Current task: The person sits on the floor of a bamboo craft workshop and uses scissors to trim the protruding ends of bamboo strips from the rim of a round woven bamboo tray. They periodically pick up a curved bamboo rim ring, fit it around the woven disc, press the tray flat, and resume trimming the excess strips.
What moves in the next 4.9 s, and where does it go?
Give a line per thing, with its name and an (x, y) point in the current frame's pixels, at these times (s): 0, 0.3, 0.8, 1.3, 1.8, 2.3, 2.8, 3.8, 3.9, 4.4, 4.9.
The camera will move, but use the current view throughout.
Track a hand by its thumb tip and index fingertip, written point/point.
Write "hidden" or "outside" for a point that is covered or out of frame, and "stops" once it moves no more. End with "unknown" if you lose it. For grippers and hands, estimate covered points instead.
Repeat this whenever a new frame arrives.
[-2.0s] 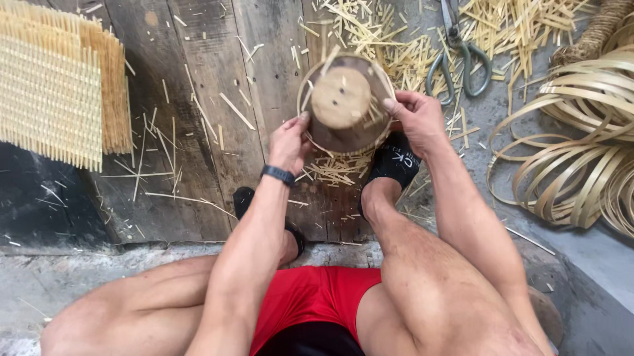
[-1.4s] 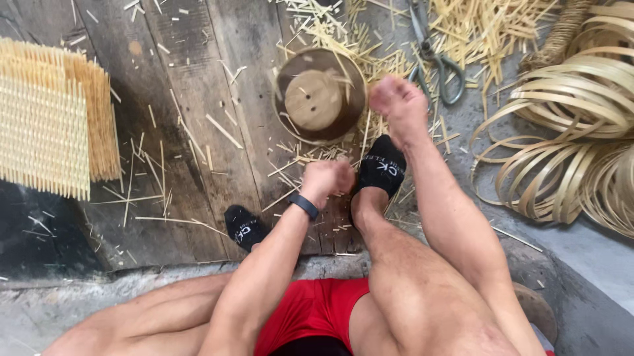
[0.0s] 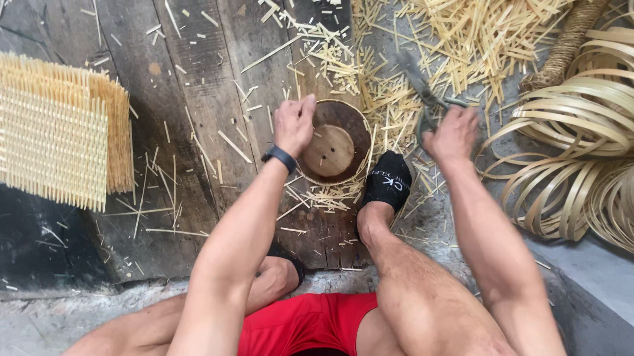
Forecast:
round wooden mold with knob: (331, 143) (340, 150) (332, 149) (352, 142) (415, 118) (423, 125) (430, 133) (319, 122) (319, 122) hidden hidden
round woven bamboo tray: (331, 141) (340, 148) (332, 146) (314, 139) (270, 102) (266, 109) outside hidden hidden hidden hidden
woven bamboo mat: (48, 144) (48, 144) (48, 144) (48, 144) (48, 144) (48, 144) (48, 144) (48, 144) (43, 121) (299, 128) (313, 130)
left hand: (312, 94)/(306, 94) (341, 103)/(335, 102) (285, 116)/(291, 132) (273, 125)/(282, 125) (262, 143)/(256, 130) (248, 144)/(253, 143) (230, 44)/(242, 47) (157, 116)/(112, 96) (125, 135)/(83, 120) (316, 184)/(327, 161) (276, 140)/(268, 133)
right hand: (427, 126)/(448, 117) (368, 131)/(373, 128) (339, 168)/(367, 127) (352, 173)/(361, 121) (427, 138)/(430, 103) (432, 142)/(440, 105) (439, 150)/(452, 117) (381, 123)/(378, 121) (404, 121)/(401, 112) (371, 126)/(368, 120) (363, 131)/(370, 123)

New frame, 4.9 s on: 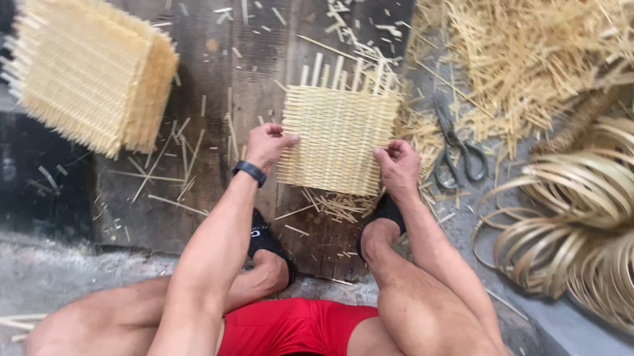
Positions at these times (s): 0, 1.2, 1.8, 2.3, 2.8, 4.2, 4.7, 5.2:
woven bamboo mat: (337, 136) (328, 154) stops
bamboo rim ring: hidden outside (582, 269) (386, 251) (331, 336) (321, 218) (332, 146) (327, 143)
left hand: (296, 138)/(288, 130) (249, 132)/(228, 110) (324, 161)/(331, 145) (311, 161)/(339, 167) (304, 154)/(367, 214) (287, 145)/(264, 169) (289, 134)/(286, 121) (290, 133)/(285, 124)
right hand: (377, 150)/(384, 144) outside (556, 307)/(553, 310) (541, 265)/(488, 238) (358, 308)/(321, 300) (407, 165)/(404, 205) (375, 149)/(382, 143) (370, 147)/(373, 140)

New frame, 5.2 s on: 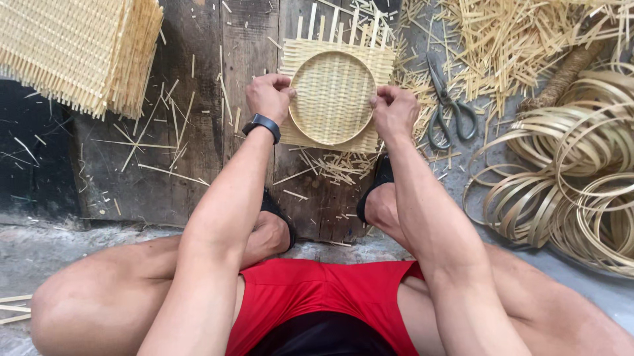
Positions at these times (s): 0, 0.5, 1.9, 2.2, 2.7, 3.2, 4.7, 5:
large metal scissors: (445, 101) (445, 101) (445, 101) (445, 101) (445, 101) (448, 102) (412, 123) (405, 113)
woven bamboo mat: (335, 96) (335, 96) (349, 84) (337, 94) (336, 99) (365, 82) (349, 97) (358, 106)
bamboo rim ring: (332, 98) (333, 98) (345, 92) (337, 94) (336, 99) hidden hidden hidden
left hand: (293, 89)/(288, 80) (291, 96)/(285, 91) (337, 52)/(338, 49) (334, 48)/(334, 52) (336, 59)/(324, 60) (337, 139)/(355, 129) (360, 133)/(349, 80) (368, 138)/(361, 86)
right hand: (374, 99)/(377, 93) (375, 92)/(379, 89) (325, 137)/(321, 104) (343, 48)/(344, 48) (417, 22)/(405, 36) (448, 135)/(460, 117) (402, 140)/(430, 136) (423, 129)/(434, 125)

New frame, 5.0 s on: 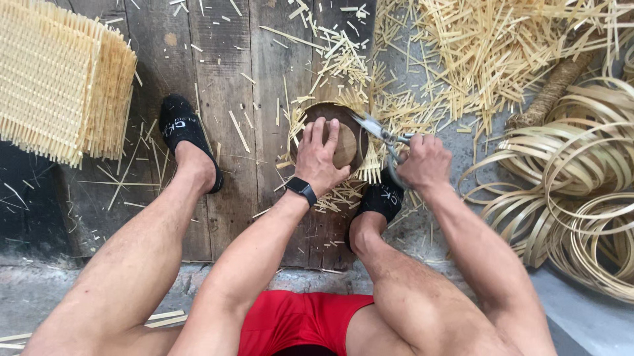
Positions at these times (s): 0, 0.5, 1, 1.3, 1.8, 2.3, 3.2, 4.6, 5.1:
large metal scissors: (387, 136) (384, 128) (381, 129) (375, 125) (377, 126) (384, 130) (386, 147) (389, 134) (376, 128)
woven bamboo mat: (333, 138) (328, 139) (323, 139) (321, 137) (322, 134) (318, 142) (323, 142) (326, 135) (326, 141)
left hand: (347, 169)/(335, 119) (334, 171)/(336, 121) (344, 160)/(319, 115) (339, 163)/(328, 115) (341, 165)/(329, 116) (331, 172)/(343, 133) (336, 168)/(321, 113) (344, 163)/(330, 112) (342, 169)/(341, 119)
right hand: (405, 153)/(416, 148) (406, 137)/(414, 134) (399, 136)/(409, 131) (395, 133)/(406, 133) (402, 137)/(410, 136) (404, 140)/(409, 131) (392, 148)/(401, 127) (397, 152)/(416, 136) (393, 139)/(406, 132)

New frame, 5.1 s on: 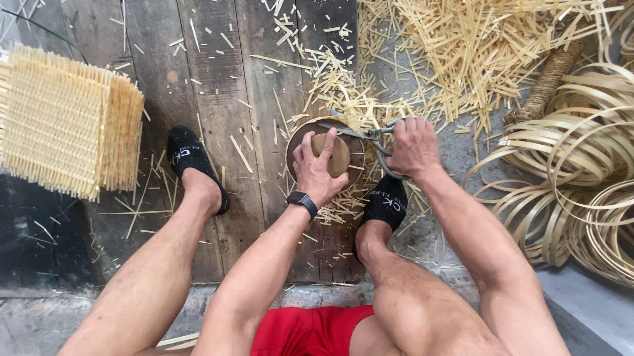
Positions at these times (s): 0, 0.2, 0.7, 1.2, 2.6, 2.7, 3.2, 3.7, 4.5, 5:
round wooden mold with knob: (324, 155) (324, 156) (322, 157) (325, 157) (329, 172) (329, 169) (330, 152) (336, 153) (392, 155) (328, 144)
large metal scissors: (372, 135) (383, 138) (378, 138) (429, 112) (434, 107) stops
woven bamboo mat: (324, 153) (324, 156) (322, 157) (325, 157) (329, 173) (329, 171) (330, 153) (323, 142) (275, 60) hidden
bamboo rim ring: (324, 155) (324, 156) (322, 157) (325, 157) (329, 172) (329, 170) (330, 153) (327, 146) (275, 60) hidden
left hand: (343, 179)/(336, 131) (337, 183)/(340, 134) (326, 191)/(347, 147) (340, 183)/(335, 138) (298, 162)/(291, 161) (296, 158)/(292, 157) (319, 179)/(319, 178) (311, 157)/(313, 136) (243, 103)/(236, 94) (296, 135)/(295, 129)
right hand: (391, 144)/(404, 136) (402, 144)/(412, 137) (398, 142)/(408, 134) (415, 133)/(432, 124) (360, 165)/(365, 163) (361, 162)/(364, 158) (357, 172)/(354, 176) (329, 168)/(351, 139) (410, 163)/(397, 148) (368, 144)/(347, 145)

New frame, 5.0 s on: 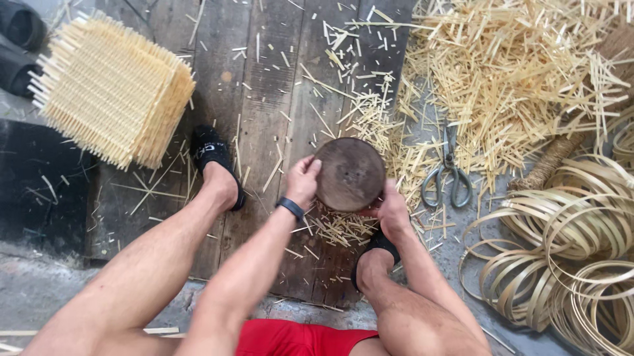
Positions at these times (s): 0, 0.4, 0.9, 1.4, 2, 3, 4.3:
round wooden mold with knob: (348, 175) (335, 166) (335, 166) (335, 166) hidden hidden hidden
woven bamboo mat: (107, 89) (107, 89) (106, 85) (110, 86) (338, 169) (336, 188) (336, 188)
bamboo rim ring: (594, 242) (594, 242) (594, 242) (594, 242) (594, 242) (632, 288) (370, 282)
left hand: (320, 160)/(319, 155) (179, 114)/(129, 81) (147, 121)/(110, 99) (76, 40)/(71, 45) (303, 175)/(289, 151) (259, 152)/(241, 138) (309, 131)/(298, 158)
right hand: (388, 184)/(367, 180) (373, 196)/(367, 194) (369, 196)/(364, 194) (372, 192)/(367, 192) (363, 179)/(371, 176) (540, 271)/(567, 275) (443, 164)/(443, 200)

